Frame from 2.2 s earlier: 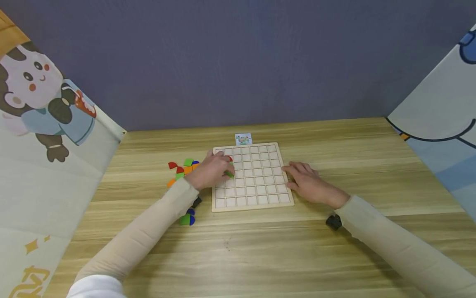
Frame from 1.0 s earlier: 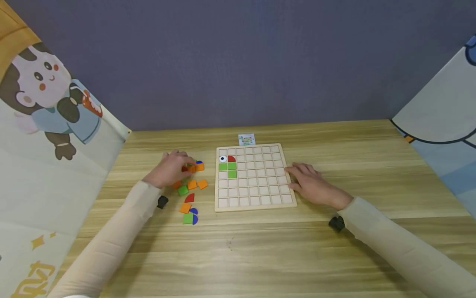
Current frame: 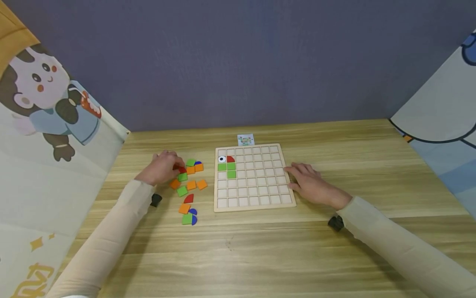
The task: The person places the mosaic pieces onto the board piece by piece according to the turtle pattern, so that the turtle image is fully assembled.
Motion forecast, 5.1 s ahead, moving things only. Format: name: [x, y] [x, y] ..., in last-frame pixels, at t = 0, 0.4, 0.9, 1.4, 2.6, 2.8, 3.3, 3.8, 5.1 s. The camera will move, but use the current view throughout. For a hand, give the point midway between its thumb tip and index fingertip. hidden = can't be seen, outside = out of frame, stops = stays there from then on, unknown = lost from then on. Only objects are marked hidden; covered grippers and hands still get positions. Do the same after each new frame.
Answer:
red quarter-circle tile: [182, 170] [181, 170] [183, 170] [183, 169] [211, 172] [220, 178] [229, 181] stops
left hand: [182, 172] [181, 173] [182, 172] [186, 170] [215, 176] [224, 181] [232, 185] [230, 186] [226, 180]

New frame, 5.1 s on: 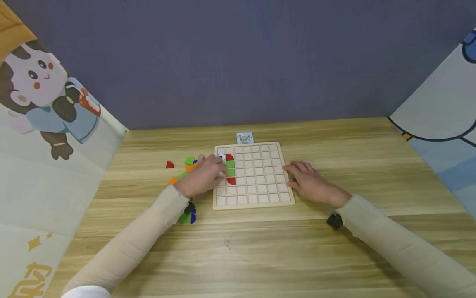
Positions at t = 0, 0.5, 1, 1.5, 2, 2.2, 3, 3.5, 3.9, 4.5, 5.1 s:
red quarter-circle tile: [189, 197] [189, 197] [189, 197] [189, 197] [188, 193] [191, 189] [205, 172] [222, 169] [234, 165] [241, 162] [241, 161]
left hand: [225, 179] [202, 177] [190, 200] [191, 204] [191, 199] [193, 193] [209, 177] [226, 171] [239, 168] [245, 165] [246, 166]

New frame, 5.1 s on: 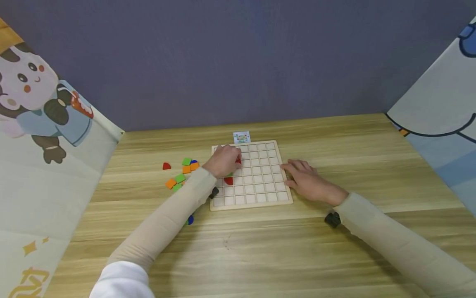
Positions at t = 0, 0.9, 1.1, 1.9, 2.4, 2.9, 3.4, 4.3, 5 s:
orange square tile: [187, 170] [187, 170] [187, 170] [187, 170] [185, 169] [189, 166] [202, 163] [229, 174] [235, 176]
left hand: [243, 165] [237, 159] [228, 158] [190, 170] [189, 173] [191, 170] [205, 167] [231, 178] [237, 180]

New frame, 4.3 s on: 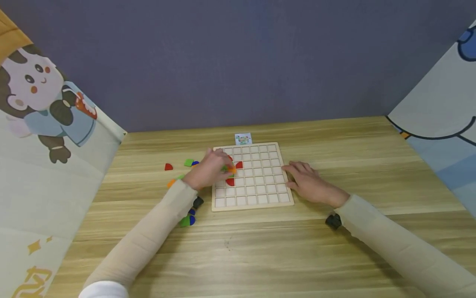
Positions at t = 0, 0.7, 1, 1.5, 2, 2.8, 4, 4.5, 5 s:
orange square tile: [191, 184] [191, 184] [191, 184] [191, 184] [191, 184] [191, 184] [190, 185] [191, 185] [201, 182]
left hand: [236, 175] [241, 177] [242, 177] [242, 176] [238, 176] [205, 179] [190, 191] [192, 190] [201, 186]

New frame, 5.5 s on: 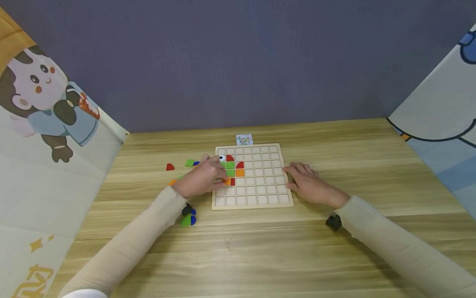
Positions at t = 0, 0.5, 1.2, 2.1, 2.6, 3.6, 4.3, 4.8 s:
orange square tile: [227, 182] [240, 180] stops
left hand: [228, 186] [242, 185] [241, 186] [243, 185] [227, 178] [192, 166] [192, 166] [193, 160]

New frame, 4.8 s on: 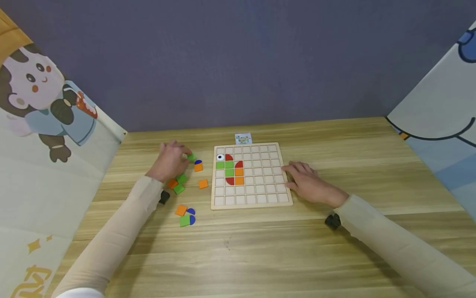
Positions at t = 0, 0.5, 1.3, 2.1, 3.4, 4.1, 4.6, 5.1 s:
green square tile: [192, 158] [209, 157] [245, 164] stops
left hand: [192, 160] [210, 160] [247, 166] [249, 167] [210, 165] [198, 172] [200, 171] [204, 169]

